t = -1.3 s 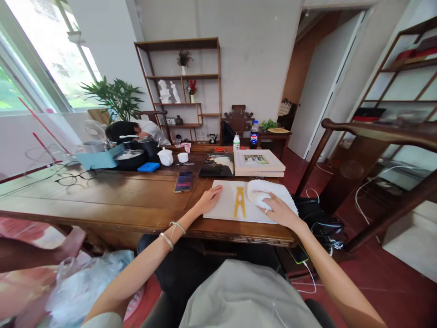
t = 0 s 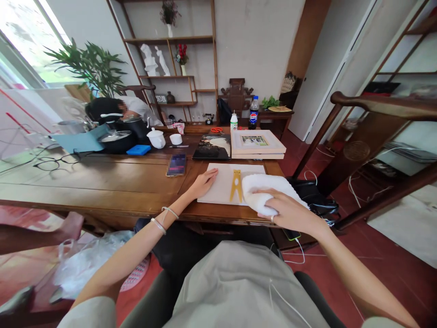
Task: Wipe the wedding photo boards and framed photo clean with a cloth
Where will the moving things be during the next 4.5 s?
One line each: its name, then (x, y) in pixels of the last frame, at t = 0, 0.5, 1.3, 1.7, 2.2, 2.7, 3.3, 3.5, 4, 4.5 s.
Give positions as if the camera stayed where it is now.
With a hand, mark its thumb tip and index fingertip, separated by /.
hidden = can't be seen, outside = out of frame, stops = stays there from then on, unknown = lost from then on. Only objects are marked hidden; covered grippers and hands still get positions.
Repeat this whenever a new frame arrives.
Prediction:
white cloth: (270, 192) (265, 177) (265, 180) (264, 182) (262, 188) (259, 182) (259, 188) (258, 172) (259, 171) (262, 171)
right hand: (262, 214)/(263, 216) (256, 190)/(254, 190) (259, 194)/(255, 196) (256, 192)/(257, 195) (252, 199)/(248, 201) (244, 191)/(244, 190) (253, 198)/(244, 198) (248, 179)/(244, 178) (247, 179)/(245, 178) (254, 180)/(249, 181)

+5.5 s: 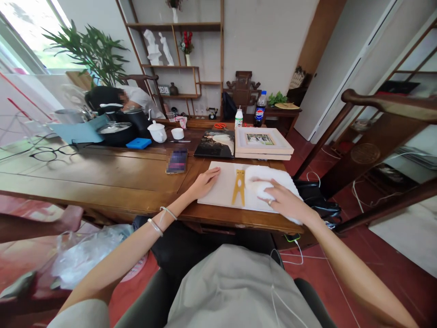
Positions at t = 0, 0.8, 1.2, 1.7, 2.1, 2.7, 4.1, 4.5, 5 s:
white cloth: (273, 186) (269, 172) (262, 188) (259, 178) (258, 177) (260, 179) (241, 177) (243, 174) (257, 170)
right hand: (268, 199)/(261, 201) (257, 185)/(256, 185) (252, 198)/(251, 199) (244, 184)/(246, 186) (244, 184)/(242, 182) (248, 184)/(242, 183) (231, 191)/(226, 188) (234, 188)/(230, 185) (243, 176)/(245, 175)

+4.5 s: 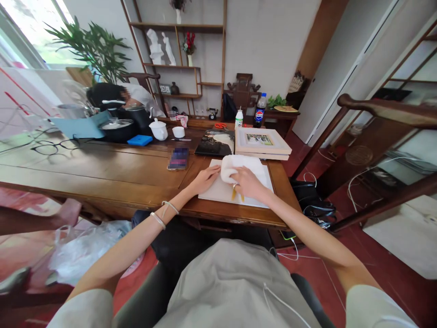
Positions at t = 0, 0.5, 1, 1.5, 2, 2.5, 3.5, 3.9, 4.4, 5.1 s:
white cloth: (243, 170) (256, 167) (258, 175) (263, 186) (265, 183) (254, 172) (243, 179) (243, 183) (244, 172) (240, 172)
right hand: (234, 183)/(230, 180) (242, 172)/(244, 172) (251, 183)/(249, 183) (259, 200)/(257, 202) (254, 189)/(258, 192) (245, 185)/(238, 183) (240, 192)/(234, 194) (238, 200)/(232, 198) (233, 188)/(228, 184) (228, 188)/(225, 183)

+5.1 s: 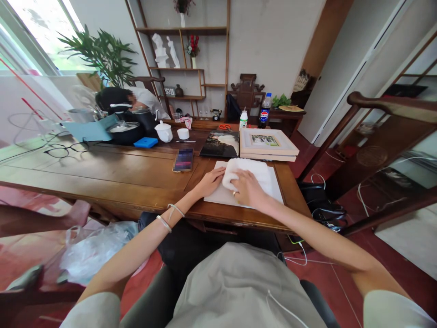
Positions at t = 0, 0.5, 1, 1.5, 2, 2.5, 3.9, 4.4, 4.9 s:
white cloth: (246, 175) (246, 172) (245, 192) (242, 178) (244, 169) (244, 170) (270, 172) (274, 186) (279, 196)
right hand: (234, 191)/(231, 186) (236, 182)/(235, 179) (228, 217)/(226, 208) (229, 195)/(225, 191) (232, 181)/(228, 178) (236, 178)/(234, 171) (258, 178)/(260, 179) (269, 201)/(263, 197) (283, 217)/(263, 215)

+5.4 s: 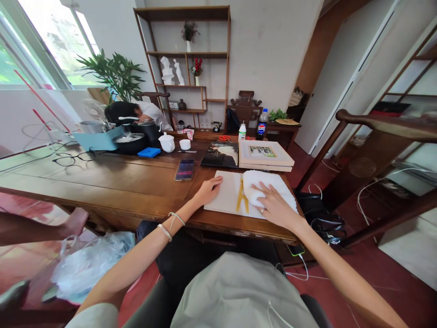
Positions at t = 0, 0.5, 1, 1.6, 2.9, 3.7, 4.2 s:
white cloth: (268, 190) (266, 184) (271, 199) (272, 200) (244, 202) (241, 191) (235, 174)
right hand: (259, 208)/(257, 209) (252, 195)/(253, 194) (259, 216)/(257, 214) (258, 216)/(257, 216) (226, 224)/(224, 217) (232, 202)/(227, 198) (224, 177)/(221, 176)

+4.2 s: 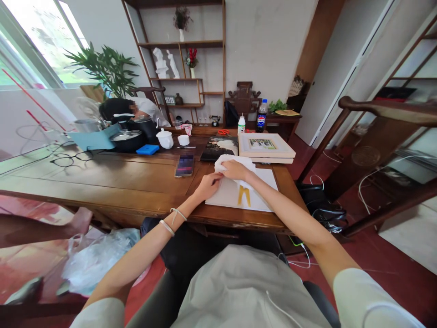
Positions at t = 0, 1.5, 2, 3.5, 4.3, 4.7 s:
white cloth: (235, 168) (276, 199) (269, 174) (271, 185) (272, 197) (261, 178)
right hand: (225, 171)/(221, 170) (268, 223)/(262, 222) (258, 182)/(255, 178) (266, 198)/(260, 198) (269, 218)/(259, 214) (250, 185)/(247, 184)

